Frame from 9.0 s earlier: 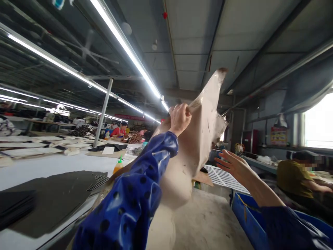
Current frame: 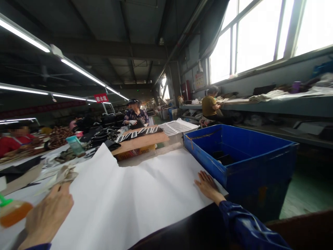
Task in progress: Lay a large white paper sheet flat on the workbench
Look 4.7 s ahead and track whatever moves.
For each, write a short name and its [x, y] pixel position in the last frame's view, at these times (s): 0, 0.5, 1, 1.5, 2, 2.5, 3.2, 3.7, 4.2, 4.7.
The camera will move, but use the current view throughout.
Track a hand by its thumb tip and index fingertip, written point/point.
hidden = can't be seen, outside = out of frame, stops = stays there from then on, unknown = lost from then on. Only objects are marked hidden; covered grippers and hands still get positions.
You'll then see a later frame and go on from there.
large white paper sheet: [133, 194] [141, 197] [147, 193] [145, 192] [141, 193] [114, 201] [128, 187] [134, 190] [138, 194] [149, 196]
right hand: [196, 181]/[199, 174] [171, 201]/[171, 190] [140, 230]/[137, 215] [117, 243]/[115, 230] outside/[108, 240] [116, 247]/[107, 233] [116, 232]/[109, 223] [115, 237]/[110, 229] [113, 243]/[113, 226] [137, 228]/[142, 209]

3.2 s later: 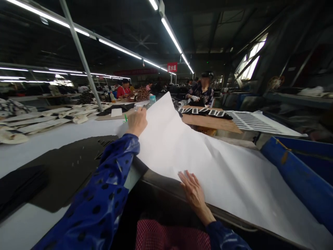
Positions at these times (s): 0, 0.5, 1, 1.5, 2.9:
large white paper sheet: [208, 160] [209, 165] [210, 171] [220, 180] [223, 176]
left hand: [142, 115]/[144, 114] [145, 121]/[147, 121] [165, 134]/[166, 135] [172, 165]/[172, 165] [170, 179]/[176, 169]
right hand: [182, 184]/[179, 174] [180, 186]/[177, 177] [180, 189]/[180, 178] [201, 196]/[204, 183] unknown

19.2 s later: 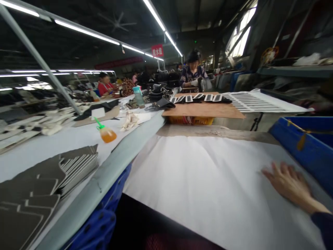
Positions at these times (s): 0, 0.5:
large white paper sheet: [213, 181] [218, 186]
right hand: [258, 182]/[252, 175] [239, 192]/[237, 178]

